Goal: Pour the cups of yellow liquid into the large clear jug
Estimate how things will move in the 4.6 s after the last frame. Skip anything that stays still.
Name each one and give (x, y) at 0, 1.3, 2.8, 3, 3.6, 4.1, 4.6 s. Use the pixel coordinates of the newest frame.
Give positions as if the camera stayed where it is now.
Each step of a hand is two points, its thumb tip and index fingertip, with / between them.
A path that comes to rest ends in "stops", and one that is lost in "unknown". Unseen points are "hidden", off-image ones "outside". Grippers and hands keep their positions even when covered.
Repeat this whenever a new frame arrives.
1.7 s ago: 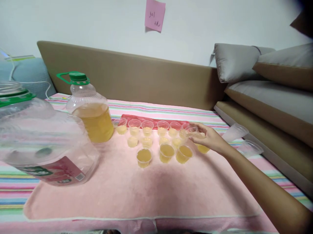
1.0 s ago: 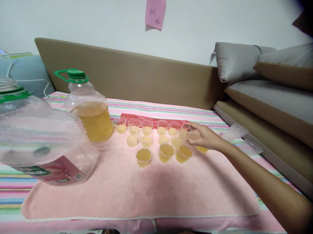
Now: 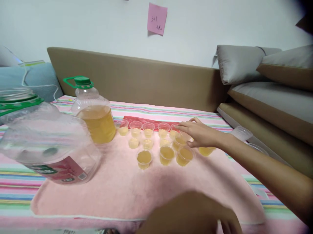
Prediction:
clear plastic cup: (185, 137) (196, 147) (194, 141) stops
right hand: (188, 142)/(172, 130) (193, 152)/(189, 137) (202, 142)/(207, 131) (213, 136)/(208, 130) (218, 135)/(211, 124) (222, 135)/(206, 130) (216, 138)/(205, 134)

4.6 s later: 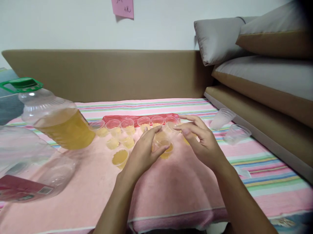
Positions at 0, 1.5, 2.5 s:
clear plastic cup: (166, 134) (173, 121) (189, 139)
left hand: (167, 145)/(162, 129) (186, 144)/(176, 139) (195, 151)/(184, 141)
right hand: (182, 129)/(174, 125) (184, 123)/(188, 123) (201, 130)/(199, 115)

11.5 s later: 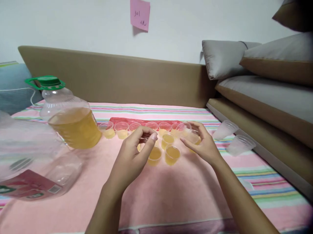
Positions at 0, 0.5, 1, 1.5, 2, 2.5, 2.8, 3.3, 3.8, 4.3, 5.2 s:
clear plastic cup: (189, 135) (187, 144) (184, 144) (185, 139) (183, 142) (182, 140) stops
left hand: (157, 134)/(157, 139) (187, 151)/(176, 126) (185, 150)/(178, 131) (184, 150)/(175, 130) (182, 150)/(178, 133) (184, 149)/(177, 133) (183, 149)/(176, 132) (181, 149)/(175, 134) stops
right hand: (181, 138)/(186, 123) (185, 150)/(179, 135) (186, 151)/(174, 136) (191, 136)/(195, 126) (194, 133)/(196, 125) (192, 138)/(197, 121) (184, 140)/(195, 120) (192, 136)/(201, 116) (200, 135)/(190, 126) (202, 134)/(186, 127) (187, 142)/(185, 132)

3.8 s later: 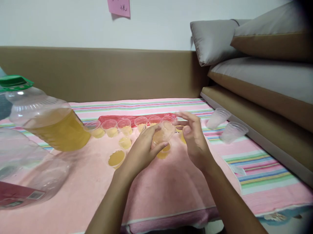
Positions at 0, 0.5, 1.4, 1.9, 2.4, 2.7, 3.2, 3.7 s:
clear plastic cup: (165, 133) (165, 133) (166, 132) (165, 132) (168, 135) (169, 132) (176, 119) (173, 128)
left hand: (167, 142)/(162, 128) (167, 142)/(162, 127) (167, 142)/(161, 126) (167, 141)/(162, 126) (168, 144)/(164, 127) (170, 143)/(164, 118) (179, 134)/(169, 131) (176, 132)/(171, 128)
right hand: (181, 127)/(171, 118) (183, 126)/(169, 120) (169, 136)/(168, 125) (171, 136)/(167, 121) (170, 140)/(171, 117) (172, 135)/(175, 115) (182, 123)/(189, 125) (183, 127)/(187, 119)

